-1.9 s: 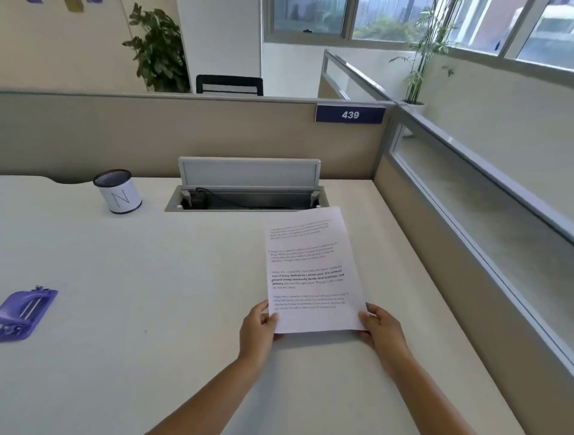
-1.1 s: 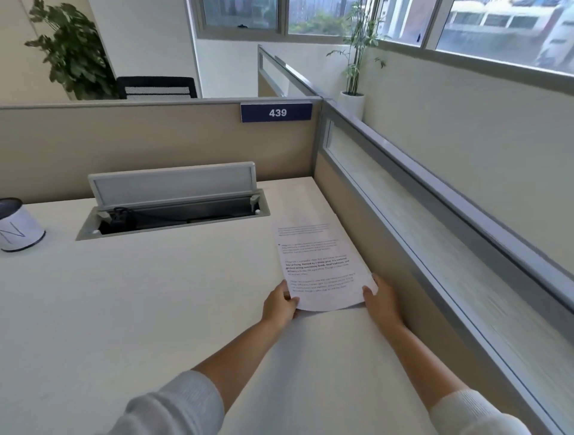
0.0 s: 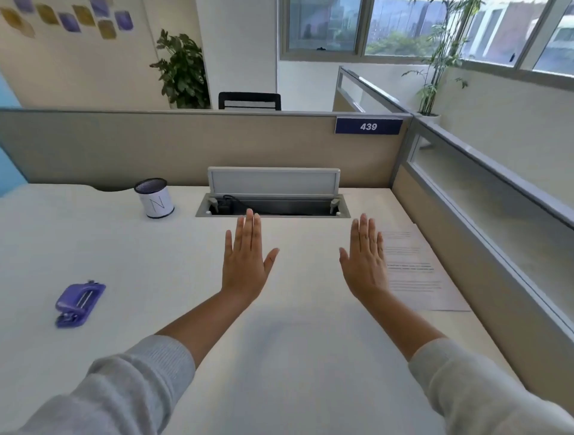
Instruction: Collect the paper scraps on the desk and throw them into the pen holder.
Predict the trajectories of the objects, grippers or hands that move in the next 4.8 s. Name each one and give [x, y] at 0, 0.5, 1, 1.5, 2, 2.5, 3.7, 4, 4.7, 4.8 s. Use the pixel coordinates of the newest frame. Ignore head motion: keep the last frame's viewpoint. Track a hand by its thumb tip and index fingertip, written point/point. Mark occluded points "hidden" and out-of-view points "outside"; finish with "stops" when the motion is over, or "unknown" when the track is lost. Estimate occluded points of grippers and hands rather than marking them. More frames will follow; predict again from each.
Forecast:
left hand: [275, 244]/[254, 217] [153, 252]/[132, 225] [131, 300]/[118, 285] [152, 297]/[156, 277] stops
right hand: [342, 248]/[361, 219] [252, 248]/[260, 218] [205, 274]/[213, 248] [203, 288]/[205, 274] [189, 289]/[193, 284] [190, 291]/[191, 290] [199, 281]/[200, 281] [194, 283]/[196, 280] [205, 293]/[203, 290] [202, 295]/[203, 292]

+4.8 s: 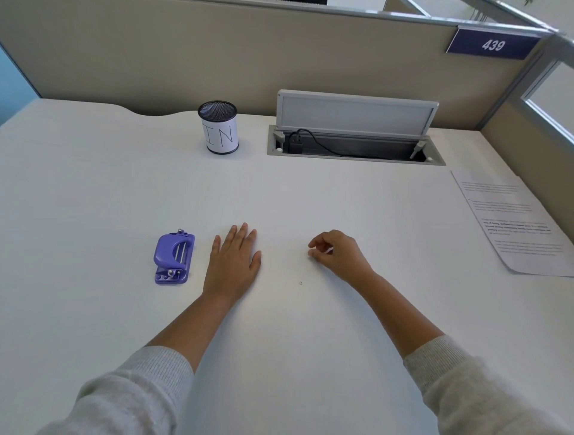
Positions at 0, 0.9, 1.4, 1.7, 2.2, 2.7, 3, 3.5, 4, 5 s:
tiny white paper scrap: hidden [311, 250] [317, 221] [268, 144] [223, 103] hidden hidden hidden hidden hidden
right hand: [311, 252]/[310, 248] [317, 245]/[316, 248] [317, 219]/[317, 224] [266, 149]/[265, 156] [227, 103]/[234, 107] [230, 115]/[224, 111] [246, 150]/[240, 144] [315, 245]/[312, 247] [308, 250]/[306, 250] [310, 247]/[308, 248]

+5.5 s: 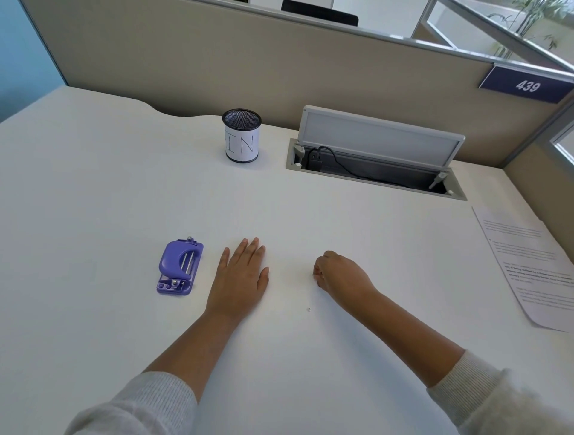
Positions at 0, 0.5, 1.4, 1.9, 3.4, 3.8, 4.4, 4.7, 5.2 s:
tiny white paper scrap: [315, 274] [314, 249] [242, 111] hidden hidden hidden hidden hidden hidden
right hand: [324, 268]/[323, 272] [315, 248]/[315, 255] [248, 109]/[256, 114] [256, 141]/[266, 152] [289, 118]/[260, 134] [234, 82]/[246, 92] [294, 86]/[262, 107] [288, 247]/[284, 249] [311, 313]/[311, 307]

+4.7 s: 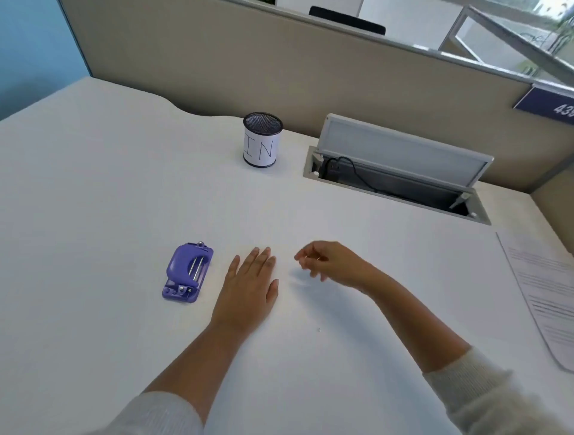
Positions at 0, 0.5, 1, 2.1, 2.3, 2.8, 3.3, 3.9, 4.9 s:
tiny white paper scrap: hidden hidden hidden [313, 328] [326, 307] [298, 199] [261, 116] hidden hidden
right hand: [302, 260]/[297, 261] [321, 332]/[321, 326] [324, 320]/[321, 324] [318, 325]/[319, 331] [326, 310]/[330, 319] [297, 202]/[301, 205] [263, 115]/[267, 119] [272, 112]/[274, 122] [318, 322]/[315, 319]

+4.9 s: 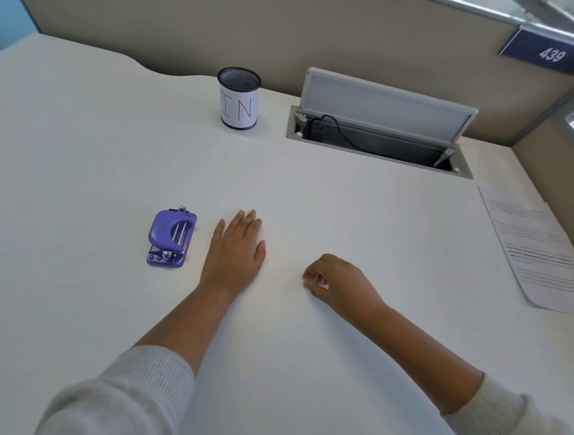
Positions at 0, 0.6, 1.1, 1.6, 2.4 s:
tiny white paper scrap: hidden [302, 282] [296, 155] [243, 77] hidden
right hand: [307, 279]/[304, 276] [308, 273]/[307, 275] [296, 157]/[296, 162] [246, 75]/[253, 79] [337, 177]/[337, 169]

